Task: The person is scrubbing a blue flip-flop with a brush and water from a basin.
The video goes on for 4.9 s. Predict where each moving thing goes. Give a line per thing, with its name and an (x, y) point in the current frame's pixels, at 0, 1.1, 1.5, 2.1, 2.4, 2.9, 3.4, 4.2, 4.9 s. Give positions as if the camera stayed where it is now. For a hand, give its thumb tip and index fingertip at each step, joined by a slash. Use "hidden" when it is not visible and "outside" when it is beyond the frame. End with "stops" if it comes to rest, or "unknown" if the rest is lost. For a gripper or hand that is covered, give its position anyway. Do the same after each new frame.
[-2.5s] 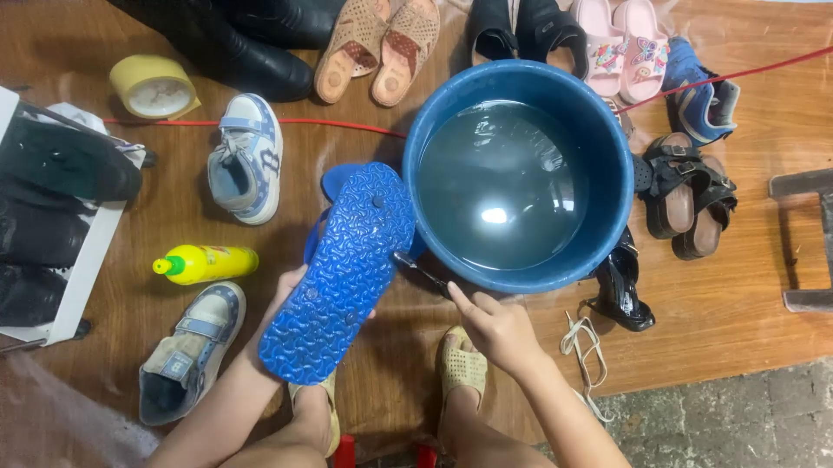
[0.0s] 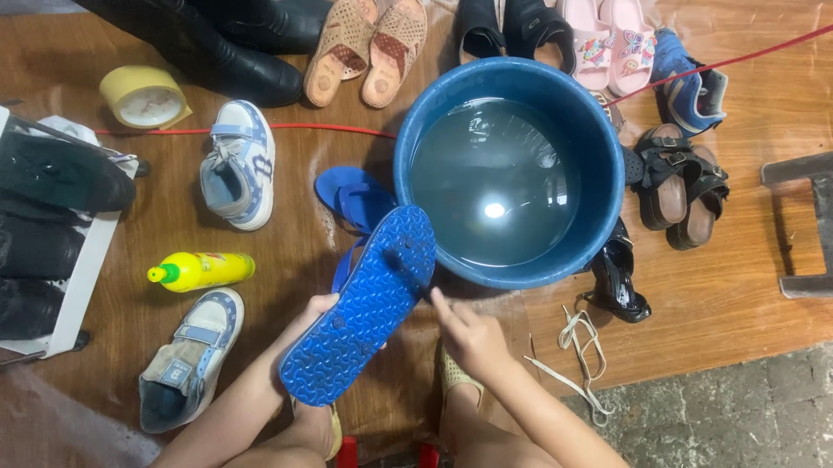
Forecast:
blue flip-flop: (361, 306) (371, 313) (350, 296) (337, 291) (338, 288) (336, 294) (337, 288) (342, 290) (344, 285)
black toothbrush: (416, 282) (450, 240) (460, 240) (433, 263) (435, 257) (425, 261) (412, 291) (404, 303) (378, 328)
left hand: (348, 276)/(364, 306) (345, 307)/(372, 327) (308, 282)/(336, 300) (290, 291)/(322, 302) (307, 278)/(339, 286) (311, 276)/(343, 281) (310, 276)/(340, 278) (317, 275)/(344, 279) (315, 272)/(344, 270)
right hand: (444, 317)/(427, 291) (468, 286)/(465, 256) (475, 291)/(473, 261) (459, 308)/(446, 281) (460, 305)/(449, 273) (450, 315)/(440, 280) (449, 327)/(440, 298) (446, 329)/(427, 303) (429, 343)/(410, 320)

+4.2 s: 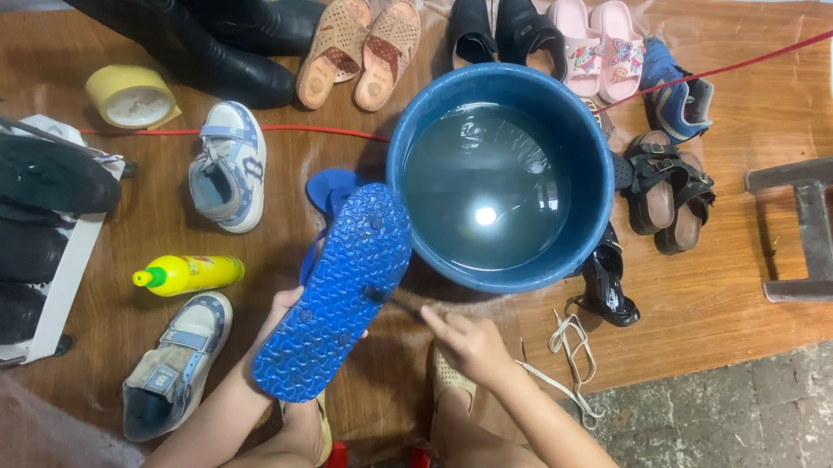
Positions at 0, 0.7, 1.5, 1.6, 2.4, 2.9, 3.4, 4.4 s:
black toothbrush: (398, 306) (372, 330) (350, 361) (354, 350) (345, 351) (330, 351) (327, 328) (406, 262)
left hand: (310, 277)/(338, 281) (309, 274)/(338, 272) (300, 273)/(334, 270) (300, 271)/(335, 269) (320, 279)/(335, 271) (303, 272)/(330, 271) (311, 270)/(336, 268) (311, 255)/(333, 280)
right hand: (440, 331)/(422, 305) (423, 345)/(405, 322) (402, 369)/(383, 356) (405, 361)/(386, 346) (400, 362)/(379, 346) (390, 366)/(367, 345) (385, 352)/(363, 328) (435, 300)/(422, 273)

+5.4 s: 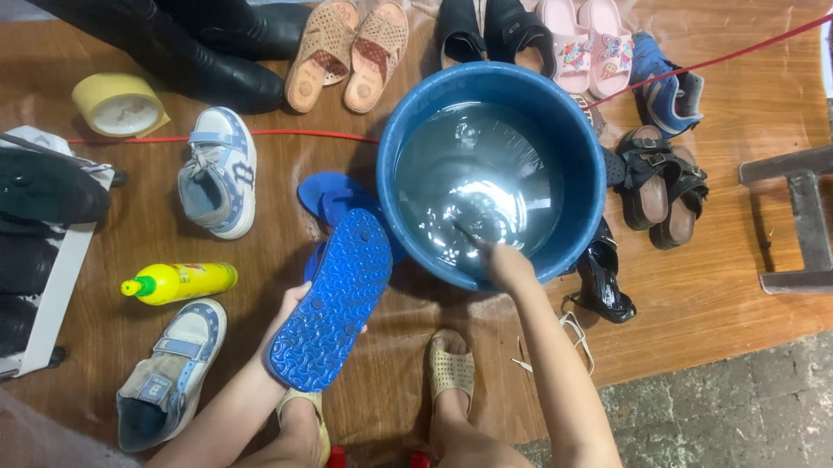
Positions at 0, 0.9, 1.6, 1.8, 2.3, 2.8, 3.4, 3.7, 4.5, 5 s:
blue flip-flop: (333, 300) (333, 290) (332, 287) (332, 286) (339, 298) (340, 300) (334, 293) (333, 294) (333, 314) (338, 317)
black toothbrush: (472, 239) (378, 277) (330, 361) (346, 355) (399, 293) (410, 278) (354, 363) (378, 337) (439, 253) (441, 223)
left hand: (281, 246)/(298, 261) (311, 264)/(334, 280) (305, 269)/(341, 266) (306, 270)/(340, 263) (322, 262)/(346, 284) (319, 259)/(351, 279) (316, 257)/(347, 275) (296, 258)/(319, 272) (303, 257)/(325, 271) (309, 257)/(331, 272)
right hand: (490, 255)/(486, 256) (425, 309)/(407, 288) (392, 368)/(370, 355) (402, 365)/(381, 350) (442, 318)/(419, 297) (443, 317)/(427, 291) (412, 374)/(391, 358) (428, 354)/(408, 333) (474, 287)/(458, 263) (479, 261)/(461, 235)

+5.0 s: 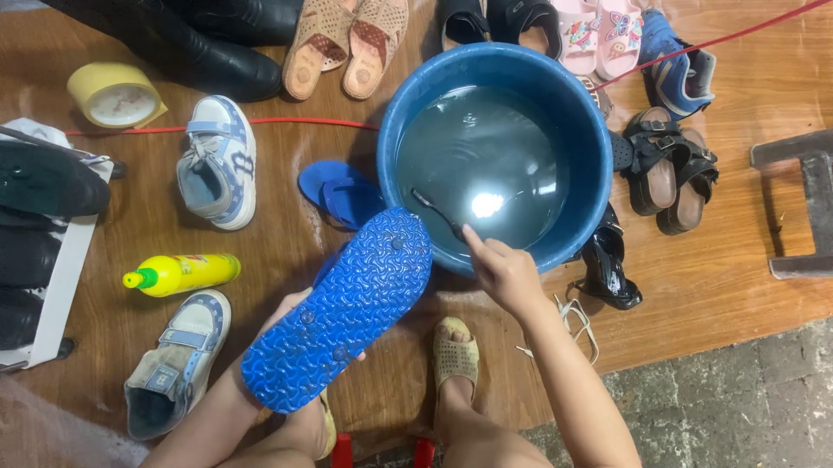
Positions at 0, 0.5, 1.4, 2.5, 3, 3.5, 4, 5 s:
blue flip-flop: (340, 309) (340, 302) (344, 305) (360, 308) (385, 254) (399, 237) (381, 235) (392, 263)
black toothbrush: (441, 214) (397, 286) (386, 270) (392, 272) (422, 249) (484, 235) (510, 221) (459, 225)
right hand: (481, 253)/(462, 226) (447, 312)/(423, 291) (433, 305)/(411, 276) (435, 307)/(414, 277) (451, 284)/(440, 257) (495, 254)/(489, 246) (513, 253)/(510, 233) (468, 265)/(464, 244)

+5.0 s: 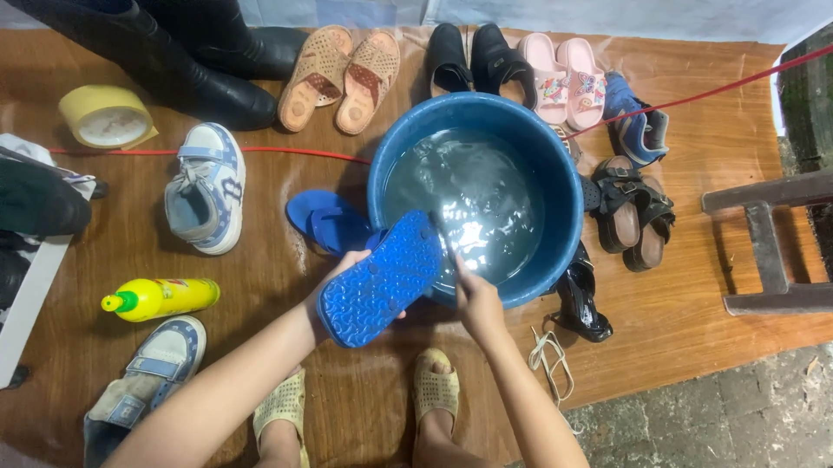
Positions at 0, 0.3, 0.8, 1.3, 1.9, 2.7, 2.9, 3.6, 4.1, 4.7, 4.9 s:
blue flip-flop: (383, 279) (362, 287) (337, 312) (323, 304) (316, 296) (320, 292) (323, 294) (333, 304) (335, 305) stops
black toothbrush: (448, 244) (468, 241) (471, 264) (414, 284) (365, 344) (347, 357) (367, 330) (353, 336) (365, 335) (368, 320) (362, 342)
left hand: (308, 263)/(324, 280) (323, 267)/(346, 291) (317, 280)/(340, 303) (298, 292)/(337, 289) (294, 290)/(317, 272) (293, 289)/(316, 275) (301, 292)/(319, 279) (301, 294)/(332, 293) (305, 298)/(334, 304) (310, 299)/(339, 300) (314, 304)/(344, 311)
right hand: (456, 281)/(453, 262) (474, 268)/(471, 252) (487, 280)/(480, 275) (446, 327)/(436, 300) (417, 368)/(393, 343) (406, 375)/(381, 353) (417, 355)/(397, 329) (407, 362)/(387, 338) (416, 356)/(396, 331) (416, 355)/(395, 323) (414, 362)/(392, 337)

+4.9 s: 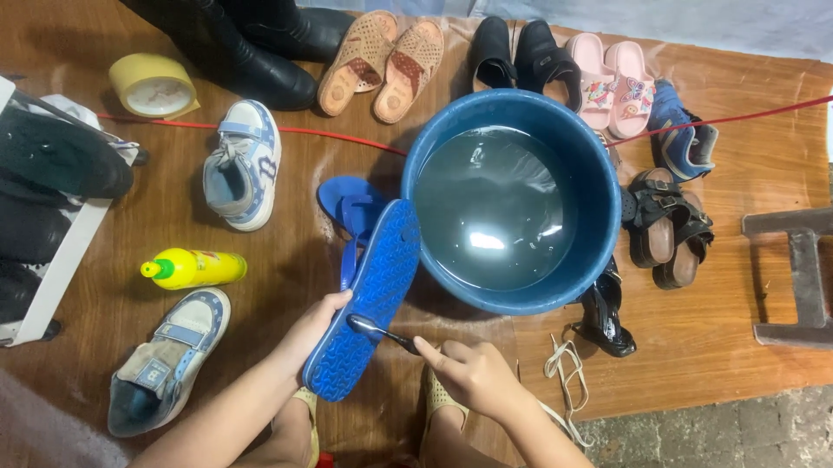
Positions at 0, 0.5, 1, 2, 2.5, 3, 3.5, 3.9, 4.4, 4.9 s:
blue flip-flop: (364, 300) (367, 298) (360, 288) (396, 331) (407, 342) (405, 343) (389, 330) (372, 315) (368, 307) (364, 301)
black toothbrush: (387, 334) (395, 333) (400, 336) (510, 256) (538, 260) (516, 251) (528, 225) (500, 216) (503, 217) (489, 246)
left hand: (343, 291)/(370, 301) (349, 292)/(372, 305) (344, 284)/(365, 289) (376, 300)/(381, 312) (376, 317)/(393, 334) (372, 316)/(422, 331) (361, 312)/(402, 322) (339, 302)/(379, 317) (333, 292)/(382, 304) (336, 284)/(383, 292)
right hand: (436, 360)/(418, 333) (443, 362)/(424, 336) (451, 362)/(431, 338) (485, 295)/(494, 279) (491, 300)/(508, 284) (487, 302)/(496, 286) (505, 253)/(524, 251) (509, 249)/(510, 247) (495, 238)/(514, 246) (501, 269)/(498, 261)

